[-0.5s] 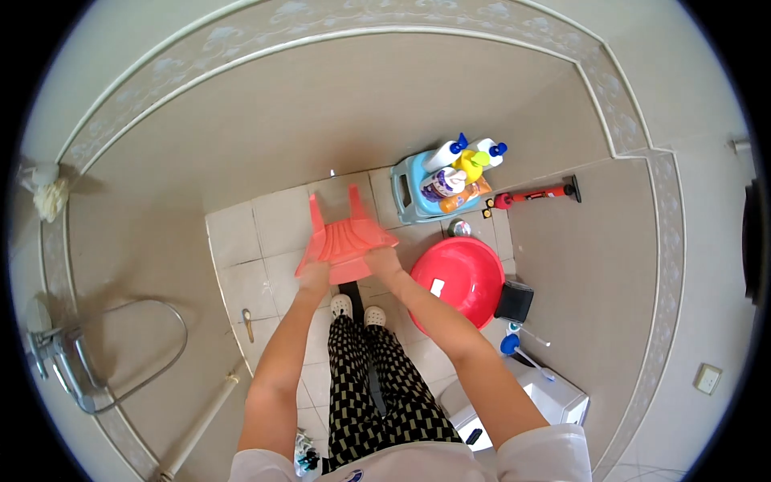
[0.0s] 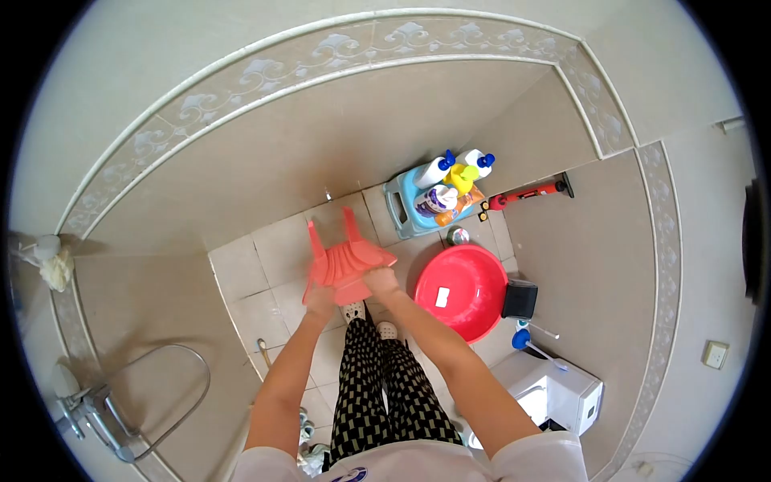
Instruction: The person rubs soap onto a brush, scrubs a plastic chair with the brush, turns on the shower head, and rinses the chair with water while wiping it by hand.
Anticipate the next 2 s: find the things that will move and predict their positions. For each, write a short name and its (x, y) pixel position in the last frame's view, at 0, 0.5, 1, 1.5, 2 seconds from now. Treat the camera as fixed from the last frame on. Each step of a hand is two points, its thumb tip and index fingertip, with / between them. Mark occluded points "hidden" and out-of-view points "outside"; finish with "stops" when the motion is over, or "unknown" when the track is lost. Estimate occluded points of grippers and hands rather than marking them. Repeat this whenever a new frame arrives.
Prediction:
small pink plastic chair: (346, 265) (346, 257) (361, 246) (379, 214) (380, 204)
left hand: (328, 302)/(329, 301) (324, 286)/(327, 283) (329, 263)/(327, 263) (351, 211)/(348, 212) (346, 190)/(342, 188)
right hand: (372, 281)/(371, 281) (366, 267)/(367, 269) (373, 247)/(372, 245) (395, 198)/(393, 196) (386, 181)/(386, 163)

